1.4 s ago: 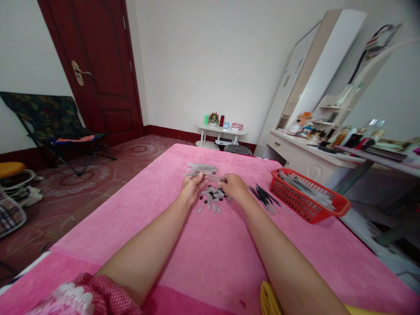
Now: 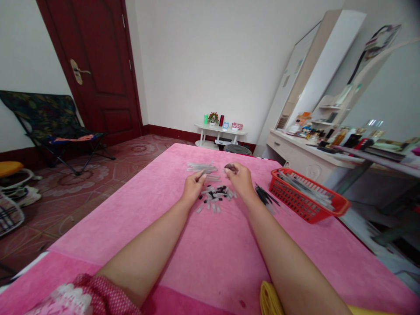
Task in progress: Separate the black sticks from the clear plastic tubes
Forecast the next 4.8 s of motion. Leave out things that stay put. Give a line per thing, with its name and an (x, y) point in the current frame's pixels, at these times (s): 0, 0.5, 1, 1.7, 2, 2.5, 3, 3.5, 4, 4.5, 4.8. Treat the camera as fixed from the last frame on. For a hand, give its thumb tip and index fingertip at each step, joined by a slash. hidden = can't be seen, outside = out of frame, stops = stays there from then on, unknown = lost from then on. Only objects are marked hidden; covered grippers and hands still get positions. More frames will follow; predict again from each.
clear plastic pen tube with black stick inside: (204, 174) (213, 177) (216, 177) (218, 178) (221, 176) (262, 174) (309, 170) (307, 182) hidden hidden hidden
left hand: (208, 176)/(209, 169) (214, 183)/(215, 177) (214, 181)/(216, 186) (211, 182)/(215, 179) (216, 181)/(219, 182) (214, 179)/(215, 176) (216, 182)/(217, 179) (215, 181)/(216, 178) (204, 177)/(206, 172) (205, 184)/(209, 181) (204, 186)/(209, 183)
right hand: (226, 170)/(224, 169) (232, 167)/(230, 168) (226, 173)/(224, 174) (228, 174)/(229, 179) (226, 171)/(226, 176) unknown

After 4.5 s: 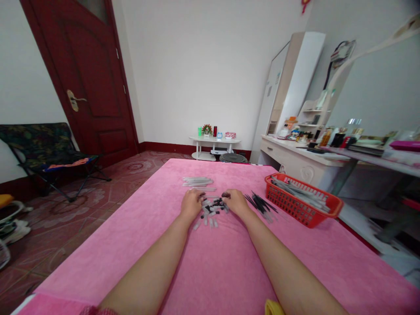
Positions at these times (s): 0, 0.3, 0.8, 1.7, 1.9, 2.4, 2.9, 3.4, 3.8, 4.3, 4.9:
clear plastic pen tube: (205, 192) (205, 192) (204, 192) (205, 192) (206, 192) (208, 193) (208, 194) (209, 196) (210, 196) (212, 195) (195, 188)
thin black stick: hidden hidden (258, 205) (241, 193) (237, 190) (227, 187) (226, 189) (227, 193) (226, 192) (215, 194) hidden
left hand: (202, 198)/(205, 195) (201, 200)/(206, 197) (198, 196)/(202, 193) (201, 197)/(205, 193) (202, 197)/(206, 193) (203, 198)/(208, 194) (203, 200)/(210, 195) (205, 201)/(211, 197) (205, 201)/(212, 196) (206, 200)/(212, 195) (196, 190)/(199, 186)
right hand: (225, 199)/(221, 197) (227, 200)/(223, 196) (246, 200)/(243, 196) unknown

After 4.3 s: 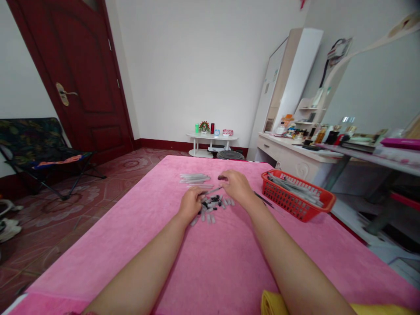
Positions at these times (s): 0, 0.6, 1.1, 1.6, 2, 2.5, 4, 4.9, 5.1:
clear plastic pen tube: (209, 191) (192, 184) (196, 185) (202, 185) (205, 187) (206, 187) stops
small clear plastic tip: hidden (213, 204) (214, 204) (217, 179) (218, 179) (216, 182) (217, 184) hidden hidden
left hand: (203, 196)/(209, 192) (193, 187)/(196, 182) (196, 188)/(200, 183) (200, 191)/(205, 186) (201, 192)/(207, 186) (201, 192)/(207, 186) (202, 195)/(209, 188) stops
right hand: (223, 183)/(220, 179) (217, 204)/(212, 204) (219, 204)/(214, 205) (218, 182)/(214, 178) (219, 179)/(217, 180) (219, 183)/(215, 180) (218, 184)/(215, 183) stops

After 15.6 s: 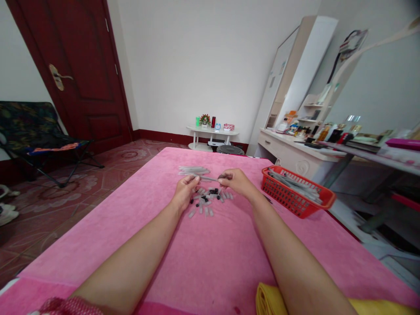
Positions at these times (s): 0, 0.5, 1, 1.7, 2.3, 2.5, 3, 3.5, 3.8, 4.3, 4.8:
clear plastic pen tube: (206, 179) (193, 179) (191, 179) (179, 177) (185, 181) (191, 185) (197, 187) (199, 188) (200, 189) (202, 188) (203, 189)
small black cap: hidden (227, 225) (227, 225) (227, 225) (227, 219) (217, 189) (215, 191) (213, 191) (213, 192) (217, 190) (217, 192)
left hand: (202, 178)/(202, 176) (191, 172)/(193, 174) (189, 172)/(191, 174) (175, 173)/(176, 174) (184, 178)/(184, 179) (187, 180)/(186, 183) (195, 182)/(193, 185) (197, 182)/(195, 185) (198, 183)/(196, 185) (201, 184)/(197, 185) (201, 185)/(198, 185)
right hand: (219, 182)/(218, 183) (221, 191)/(221, 193) (220, 200)/(224, 198) (223, 216)/(227, 217) (228, 221)/(225, 219) (216, 190)/(218, 189) (217, 191)/(218, 188) (216, 192)/(216, 188) (215, 193)/(216, 189) (219, 187)/(218, 192) (218, 189)/(217, 197)

